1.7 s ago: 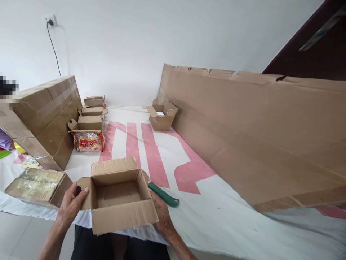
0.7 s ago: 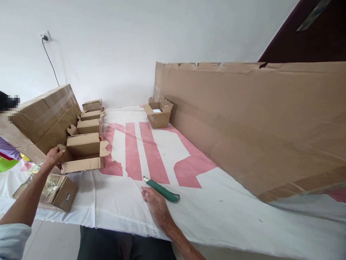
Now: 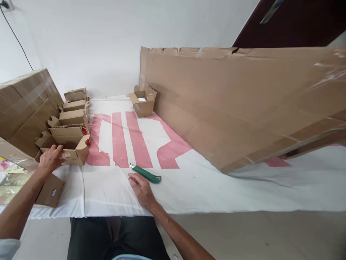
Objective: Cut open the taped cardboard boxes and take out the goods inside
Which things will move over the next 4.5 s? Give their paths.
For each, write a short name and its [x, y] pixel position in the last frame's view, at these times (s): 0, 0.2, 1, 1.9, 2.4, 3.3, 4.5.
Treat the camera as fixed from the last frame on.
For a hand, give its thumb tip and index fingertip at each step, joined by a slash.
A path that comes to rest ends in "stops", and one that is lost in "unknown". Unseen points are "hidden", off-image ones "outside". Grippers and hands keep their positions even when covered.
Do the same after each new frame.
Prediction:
cardboard box with shiny tape: [30, 189] [30, 189] [30, 189] [30, 189] [29, 196] [99, 184] [97, 184]
green utility knife: [145, 174] [145, 174] [161, 169] [146, 173] [149, 177] stops
left hand: [64, 158]/[62, 149] [60, 163]/[56, 151] [83, 214]/[80, 196] [46, 227]/[46, 222] [4, 195]/[5, 198] [74, 191]/[76, 179] [75, 188]/[78, 186]
right hand: [130, 179]/[126, 177] [133, 178]/[129, 175] [160, 172]/[162, 170] [147, 178]/[152, 179] [124, 184]/[123, 175] [120, 193]/[123, 172] [123, 176]/[120, 163]

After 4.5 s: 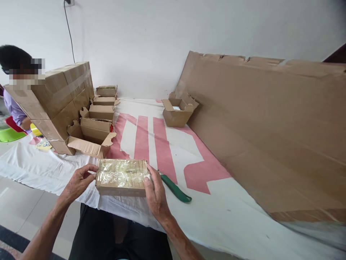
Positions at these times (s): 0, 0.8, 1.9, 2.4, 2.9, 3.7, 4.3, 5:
cardboard box with shiny tape: [123, 178] [120, 177] [122, 176] [119, 175] [124, 176] [122, 175] [119, 174] [117, 172]
green utility knife: [175, 188] [175, 188] [172, 184] [159, 163] [121, 165] [119, 164] [173, 153] [180, 200]
left hand: [99, 174]/[100, 173] [101, 174]/[102, 178] [106, 175]/[109, 166] [97, 177]/[102, 165] [97, 180]/[102, 166] [98, 180]/[103, 167] [98, 179]/[102, 166] [101, 178]/[99, 154]
right hand: [147, 178]/[146, 164] [147, 178]/[148, 164] [171, 188]/[172, 183] [166, 166]/[160, 169] [122, 164]/[125, 171] [120, 163]/[129, 167] [174, 153]/[175, 158] [152, 181]/[151, 166]

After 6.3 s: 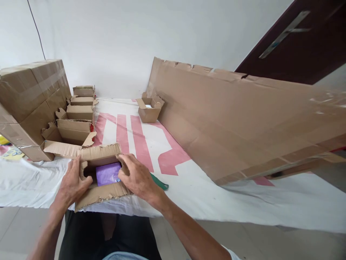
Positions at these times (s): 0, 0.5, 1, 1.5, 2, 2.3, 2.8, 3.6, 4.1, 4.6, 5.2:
cardboard box with shiny tape: [102, 178] [101, 177] [98, 180] [91, 187] [93, 189] [94, 189] [94, 195] [101, 192] [106, 186] [115, 186] [115, 186]
purple tissue pack: [108, 174] [108, 174] [103, 176] [96, 183] [96, 184] [96, 183] [97, 184] [99, 185] [104, 172] [117, 157] [108, 151]
left hand: [88, 174]/[81, 155] [81, 176]/[73, 157] [91, 180]/[83, 158] [97, 188]/[86, 162] [99, 188]/[88, 163] [99, 189]/[88, 164] [105, 191]/[92, 165] [108, 191]/[96, 167] [101, 182]/[92, 164] [94, 168]/[96, 153] [91, 153]/[92, 141]
right hand: [124, 169]/[116, 158] [131, 162]/[125, 162] [113, 172]/[114, 172] [109, 180]/[112, 173] [109, 179]/[114, 175] [107, 178]/[110, 172] unknown

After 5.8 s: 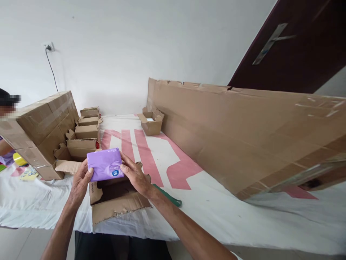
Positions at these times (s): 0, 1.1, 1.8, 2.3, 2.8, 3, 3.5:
purple tissue pack: [105, 165] [100, 162] [101, 145] [106, 153] [106, 151] [105, 144] [104, 138]
left hand: [93, 167]/[95, 156] [92, 163]/[88, 153] [98, 156]/[97, 150] [104, 160]/[104, 159] [104, 157]/[104, 156] [101, 153]/[101, 147] [98, 149]/[98, 139]
right hand: [118, 164]/[114, 152] [108, 166]/[107, 152] [107, 144]/[107, 137] [111, 150]/[111, 148] [110, 148]/[109, 146] [110, 143]/[109, 138] [113, 138]/[110, 127]

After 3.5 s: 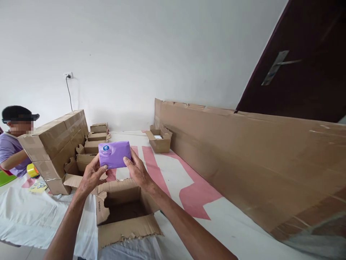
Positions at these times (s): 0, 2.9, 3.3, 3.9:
empty open cardboard box: [81, 170] hidden [94, 170] [94, 170]
purple tissue pack: [115, 155] [139, 176] [132, 177] [75, 183]
right hand: [123, 155]/[120, 144] [142, 175]/[141, 168] [133, 179]/[136, 169] [118, 186]/[118, 168]

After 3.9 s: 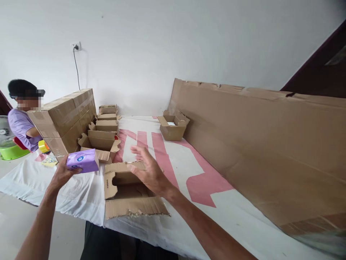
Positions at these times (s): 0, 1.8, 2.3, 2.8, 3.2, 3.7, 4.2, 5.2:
cardboard box with shiny tape: [131, 191] [144, 165] [141, 164] [137, 162] stops
purple tissue pack: [83, 161] [94, 167] stops
left hand: [82, 169]/[78, 158] [105, 172]/[105, 173] [106, 177]/[106, 174] [106, 186]/[107, 180] [105, 198]/[108, 193] [113, 211]/[117, 208] [120, 215]/[123, 216] [99, 192]/[102, 189]
right hand: [127, 166]/[128, 149] [159, 164]/[162, 167] unknown

